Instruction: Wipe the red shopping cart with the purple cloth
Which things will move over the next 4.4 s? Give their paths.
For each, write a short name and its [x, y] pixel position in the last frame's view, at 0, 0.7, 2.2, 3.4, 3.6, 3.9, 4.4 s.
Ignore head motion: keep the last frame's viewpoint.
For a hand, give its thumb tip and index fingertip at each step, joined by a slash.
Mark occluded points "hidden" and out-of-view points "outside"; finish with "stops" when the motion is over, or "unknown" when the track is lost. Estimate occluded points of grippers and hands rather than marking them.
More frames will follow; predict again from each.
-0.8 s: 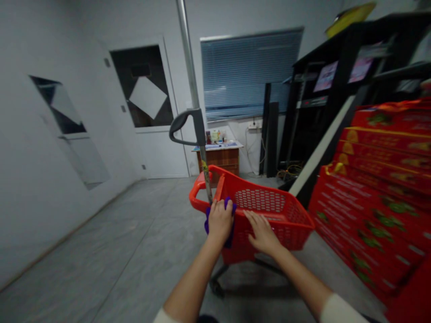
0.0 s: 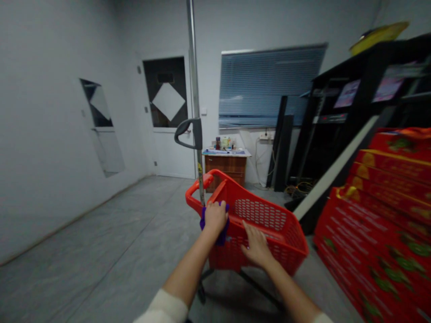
red shopping cart: [245, 226] [245, 225] [242, 225] [238, 222] [237, 223] [236, 222] [236, 220]
purple cloth: [215, 223] [230, 233] [248, 245] [233, 244] [241, 253] [234, 249] [236, 251]
left hand: [229, 214]/[226, 208] [239, 220]/[236, 214] [259, 230]/[252, 223] [245, 229]/[242, 222] [252, 238]/[248, 228] stops
right hand: [245, 244]/[243, 221] [253, 229]/[248, 225] [272, 240]/[266, 234] [270, 252]/[260, 251] [266, 253]/[258, 251] [264, 251]/[259, 247] [264, 256]/[261, 242]

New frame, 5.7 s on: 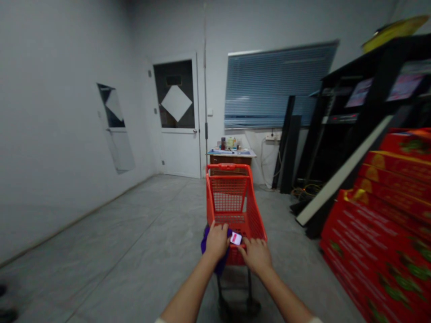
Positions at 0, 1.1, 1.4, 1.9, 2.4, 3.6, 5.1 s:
red shopping cart: [233, 215] [234, 214] [233, 212] [236, 214] [241, 216] [252, 218] [250, 220]
purple cloth: [215, 248] [220, 250] [214, 249] [220, 248] [212, 249] [221, 255] [215, 244]
left hand: [230, 237]/[229, 231] [229, 235]/[227, 228] [225, 235]/[223, 228] [228, 232]/[225, 227] [223, 235]/[221, 228] [230, 238]/[230, 231] [220, 226]/[218, 220]
right hand: [240, 245]/[244, 242] [235, 244]/[234, 243] [238, 240]/[236, 237] [242, 239]/[239, 235] [239, 239]/[236, 232] [241, 236]/[241, 229] [239, 224]/[236, 222]

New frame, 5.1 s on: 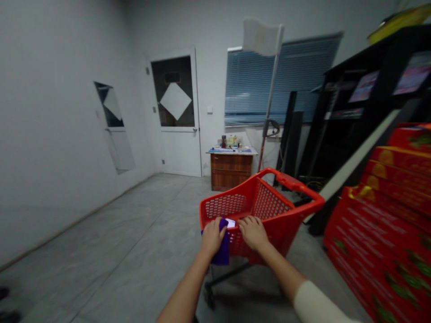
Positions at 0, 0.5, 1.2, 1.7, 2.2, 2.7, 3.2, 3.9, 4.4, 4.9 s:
purple cloth: [218, 243] [228, 239] [228, 238] [232, 237] [219, 238] [220, 238] [239, 238] [232, 236] [247, 237] [243, 236]
left hand: [223, 226]/[221, 219] [234, 223]/[230, 218] [232, 220]/[227, 217] [235, 220]/[230, 218] [223, 220]/[218, 217] [224, 220]/[219, 216] [243, 220]/[238, 217] [237, 219]/[232, 215] [252, 219]/[247, 216] unknown
right hand: [242, 223]/[239, 221] [248, 222]/[246, 222] [248, 223]/[246, 224] [248, 223]/[246, 223] [248, 223]/[245, 223] [256, 221]/[254, 215] [257, 222]/[254, 218] [262, 225]/[260, 218] [267, 225]/[263, 221] [264, 226]/[261, 222]

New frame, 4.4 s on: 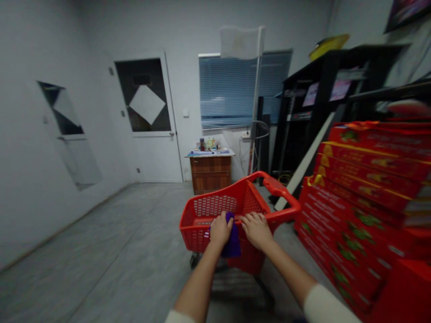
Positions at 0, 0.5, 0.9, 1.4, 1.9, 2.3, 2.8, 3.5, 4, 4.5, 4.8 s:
red shopping cart: [236, 223] [234, 223] [231, 223] [224, 224] [221, 223] [220, 223] [219, 224] [220, 223] [216, 221] stops
purple cloth: [227, 237] [223, 237] [219, 236] [226, 236] [220, 234] [213, 236] [217, 235] [219, 232] [219, 227] [217, 227] [233, 230]
right hand: [243, 222]/[240, 218] [241, 223]/[238, 220] [234, 224]/[232, 221] [242, 216]/[240, 212] [242, 217]/[240, 216] [240, 217]/[238, 217] [247, 218]/[243, 212] [255, 217]/[250, 212] [248, 214]/[248, 206] [250, 215]/[250, 208] [250, 215]/[251, 210]

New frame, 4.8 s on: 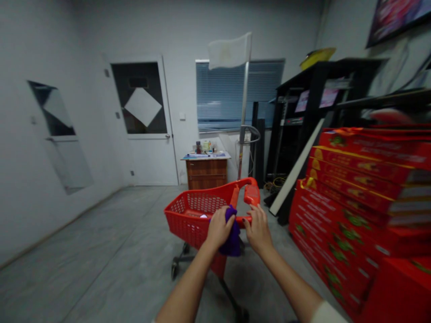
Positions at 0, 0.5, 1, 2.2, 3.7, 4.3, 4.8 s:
red shopping cart: [211, 223] [213, 222] [215, 218] [220, 214] [226, 216] [227, 215] [224, 215]
purple cloth: [228, 233] [226, 232] [223, 232] [209, 230] [206, 223] [210, 222] [212, 221]
left hand: [230, 215]/[228, 208] [228, 215]/[227, 207] [225, 213]/[225, 207] [216, 212]/[216, 207] [214, 205]/[209, 203] [218, 205]/[212, 200] [220, 205]/[215, 198]
right hand: [244, 218]/[246, 213] [241, 219]/[239, 212] [247, 212]/[241, 203] [239, 210]/[237, 201] [231, 213]/[229, 202] [239, 212]/[236, 202] [239, 212]/[237, 203]

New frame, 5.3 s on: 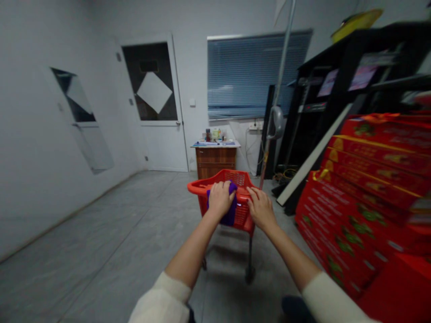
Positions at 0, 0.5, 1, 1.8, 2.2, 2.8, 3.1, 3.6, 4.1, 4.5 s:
red shopping cart: [228, 199] [226, 200] [225, 199] [226, 198] [228, 202] [227, 204] [228, 205] [227, 207] stops
purple cloth: [224, 205] [218, 203] [213, 202] [215, 209] [200, 208] [191, 205] [195, 212] [210, 212] [206, 213] [212, 216]
left hand: [232, 190]/[229, 183] [227, 190]/[225, 183] [221, 190]/[219, 183] [224, 195]/[222, 188] [209, 196]/[206, 188] [200, 205]/[198, 196] [200, 214]/[207, 206] [219, 199]/[215, 196] [218, 204]/[216, 198] [222, 205]/[218, 200]
right hand: [249, 199]/[247, 188] [247, 203]/[246, 194] [242, 203]/[245, 190] [231, 201]/[234, 190] [221, 202]/[221, 195] [217, 213]/[210, 197] [224, 218]/[217, 199] [232, 219]/[228, 202] [235, 223]/[229, 205] [236, 225]/[230, 206]

